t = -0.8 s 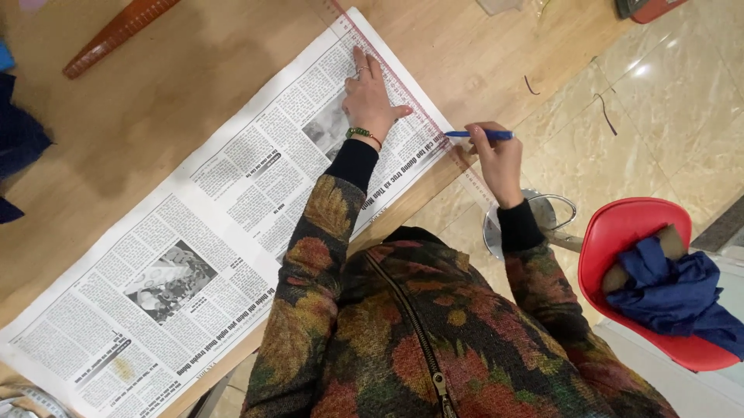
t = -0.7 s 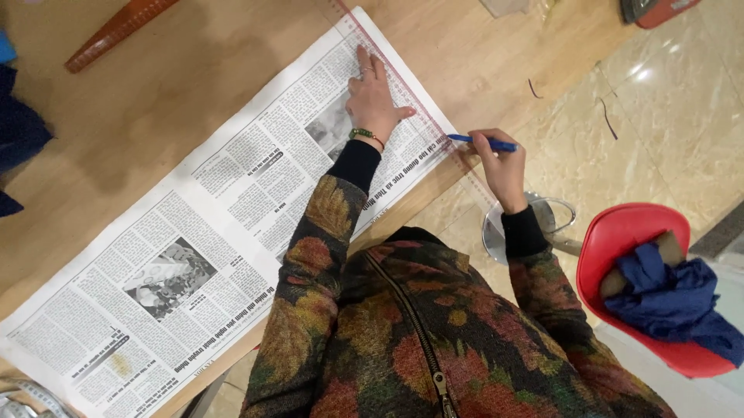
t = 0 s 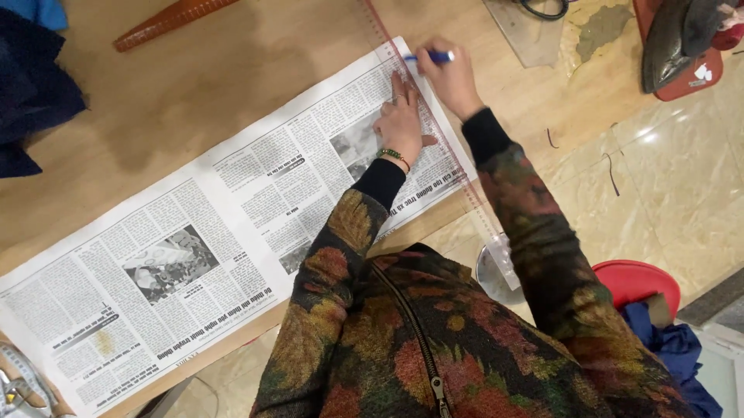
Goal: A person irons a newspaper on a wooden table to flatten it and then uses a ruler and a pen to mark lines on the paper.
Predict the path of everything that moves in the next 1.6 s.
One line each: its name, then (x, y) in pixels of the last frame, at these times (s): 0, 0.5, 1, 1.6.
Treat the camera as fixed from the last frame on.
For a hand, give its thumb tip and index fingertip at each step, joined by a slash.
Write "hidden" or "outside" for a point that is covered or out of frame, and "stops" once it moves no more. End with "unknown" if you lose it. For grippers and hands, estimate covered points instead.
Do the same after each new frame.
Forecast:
blue pen: (429, 57) (500, 183) (486, 164) (504, 186)
right hand: (421, 50)/(419, 60) (490, 173)/(487, 184) (479, 158)/(476, 163) (486, 188)/(485, 182)

